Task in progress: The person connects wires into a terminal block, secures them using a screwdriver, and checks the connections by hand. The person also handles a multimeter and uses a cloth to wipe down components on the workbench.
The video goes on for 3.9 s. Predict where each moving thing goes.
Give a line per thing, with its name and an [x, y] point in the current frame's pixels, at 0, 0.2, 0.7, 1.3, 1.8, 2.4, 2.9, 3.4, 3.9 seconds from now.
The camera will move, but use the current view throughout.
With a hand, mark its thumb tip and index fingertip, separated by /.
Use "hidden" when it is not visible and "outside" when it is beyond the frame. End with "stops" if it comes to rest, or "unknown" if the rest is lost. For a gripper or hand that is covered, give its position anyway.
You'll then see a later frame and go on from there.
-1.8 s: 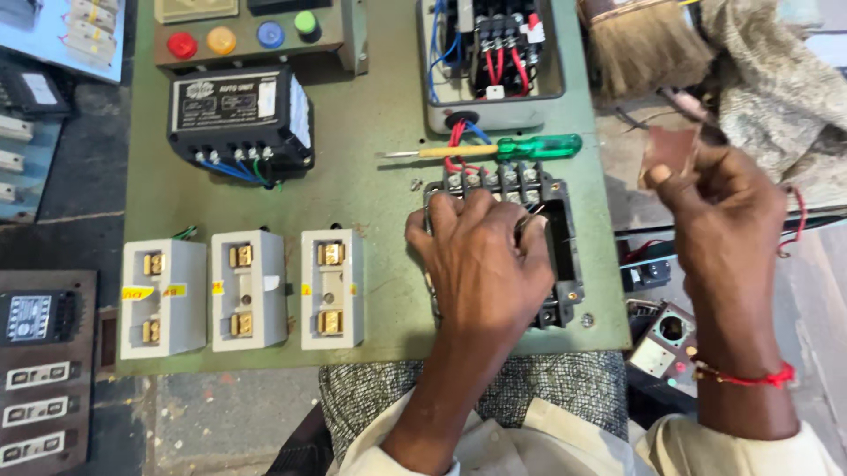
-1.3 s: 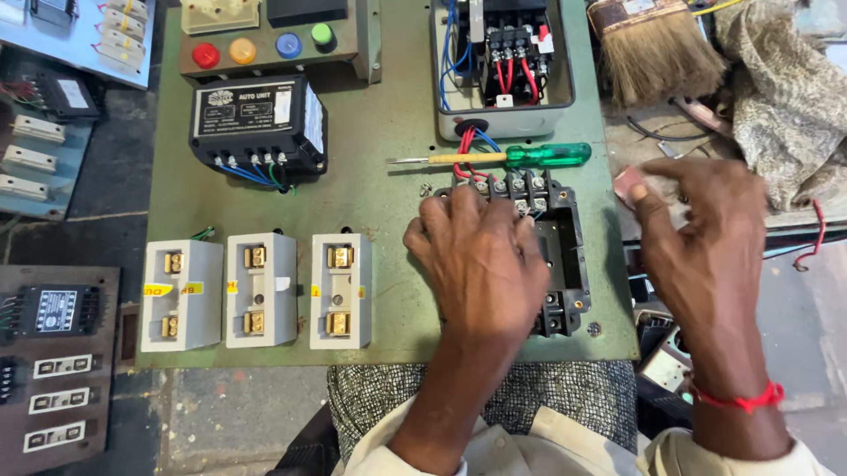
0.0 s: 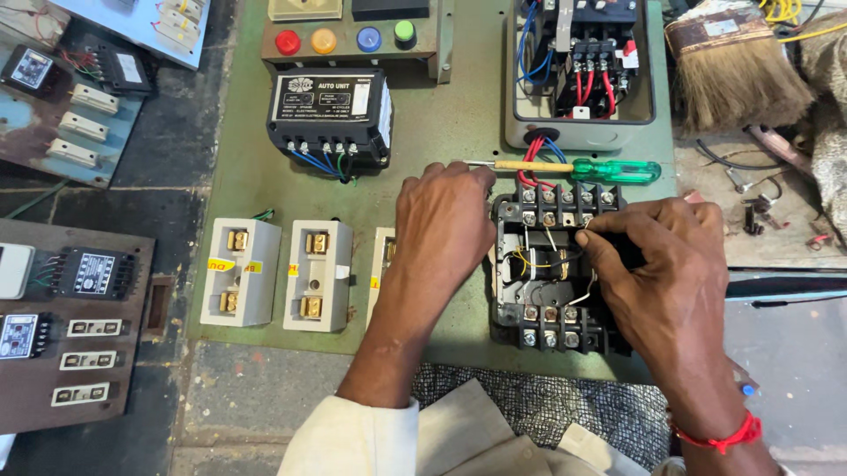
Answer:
small metal terminal screw: hidden hidden hidden hidden [593, 227] [656, 211] [602, 214] [566, 213] hidden
left hand: [467, 217]/[482, 186] [468, 211]/[484, 184] [475, 182]/[486, 165] [563, 229]/[577, 186] [577, 232]/[583, 165] [576, 249]/[548, 201] [570, 238]/[525, 166] [555, 234]/[520, 186] [551, 233]/[520, 183]
right hand: [586, 237]/[599, 225] [583, 238]/[597, 223] [582, 234]/[598, 224] [620, 235]/[631, 206] [607, 242]/[599, 220] [668, 222]/[660, 204] [612, 229]/[614, 204] [584, 225]/[580, 202] [593, 232]/[575, 212]

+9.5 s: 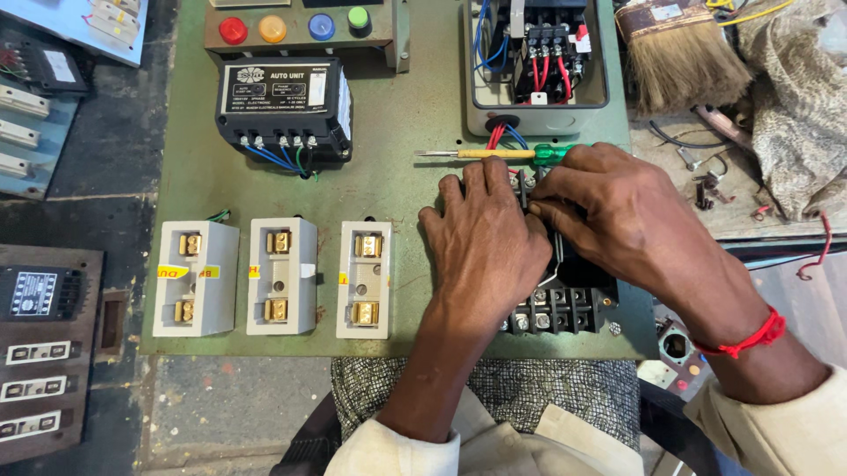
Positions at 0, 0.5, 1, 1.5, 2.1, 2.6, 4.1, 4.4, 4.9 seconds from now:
green-handled screwdriver with yellow shaft: [524, 153] [524, 153] [524, 153] [524, 153] [524, 153] [528, 153] [709, 114] [704, 115] [691, 123]
right hand: [547, 213]/[543, 192] [548, 212]/[535, 190] [549, 210]/[538, 191] [558, 218]/[537, 194] [540, 208]/[550, 190] [592, 169]/[596, 138] [810, 54]/[744, 81] [812, 72]/[744, 92] [758, 65]/[735, 72]

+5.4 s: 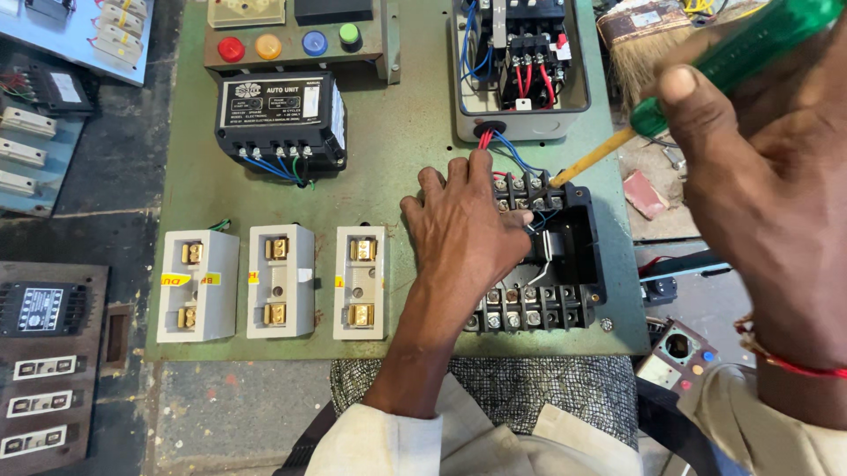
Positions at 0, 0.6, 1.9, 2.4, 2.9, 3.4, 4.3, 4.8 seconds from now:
green-handled screwdriver with yellow shaft: [639, 124] [618, 134] [628, 142] [616, 160] [622, 149] [593, 175] [611, 164] [605, 163]
right hand: [679, 93]/[712, 55] [638, 98]/outside [647, 112]/[714, 35] [633, 119]/[706, 34] [645, 107]/[718, 22] [627, 179]/[622, 74] [624, 148]/[664, 47] [610, 126]/[648, 42]

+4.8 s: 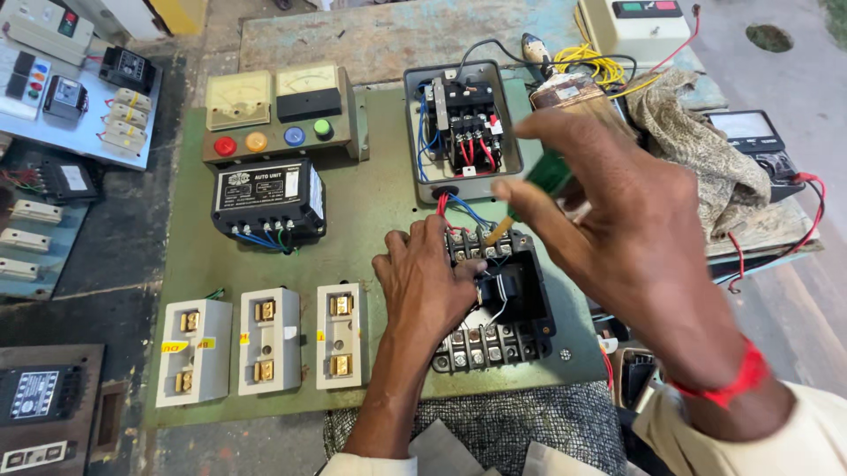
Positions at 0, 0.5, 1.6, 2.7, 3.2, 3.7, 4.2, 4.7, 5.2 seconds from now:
green-handled screwdriver with yellow shaft: [516, 212] [510, 209] [506, 211] [501, 195] [503, 202] stops
left hand: [481, 268]/[440, 226] [481, 267]/[441, 226] [478, 267]/[441, 225] [495, 237]/[501, 229] [492, 238]/[500, 231] [490, 238]/[497, 226] [489, 240]/[495, 232] [492, 240]/[500, 234] [497, 238]/[501, 235]
right hand: [506, 185]/[519, 126] [506, 204]/[512, 141] [503, 187]/[518, 123] [489, 165]/[518, 99] [507, 173]/[528, 106] [515, 176]/[509, 106] [487, 190]/[492, 133] [495, 163]/[497, 118] [493, 158]/[505, 111]

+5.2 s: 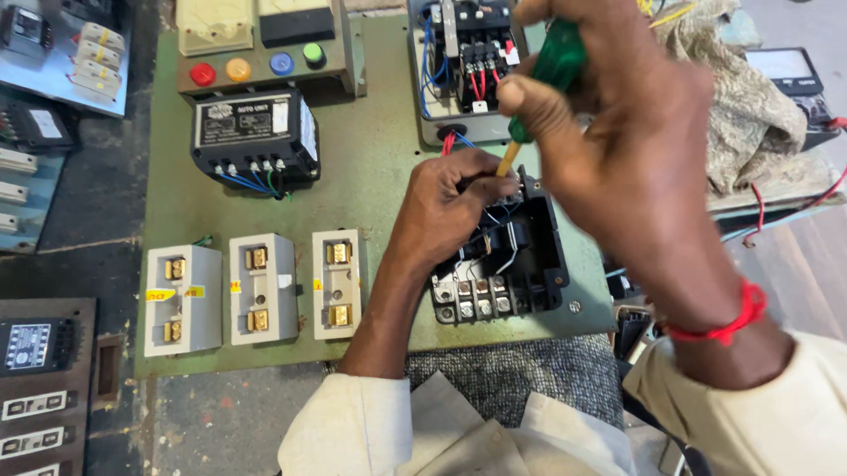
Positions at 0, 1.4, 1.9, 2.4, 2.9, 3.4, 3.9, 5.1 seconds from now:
green-handled screwdriver with yellow shaft: [520, 132] [515, 149] [506, 146] [508, 135] [499, 138] [485, 140] [485, 146] [512, 140]
left hand: [508, 183]/[512, 180] [508, 180]/[519, 170] [508, 162]/[528, 153] [509, 172]/[518, 165] [506, 169]/[513, 163] [516, 174]/[518, 163] [514, 171]/[524, 161] [506, 173]/[529, 158]
right hand: [519, 79]/[537, 16] outside/[578, 95] [532, 21]/[557, 87] outside/[541, 85] outside/[543, 80] outside/[541, 79] [494, 7]/[538, 81] outside/[548, 56]

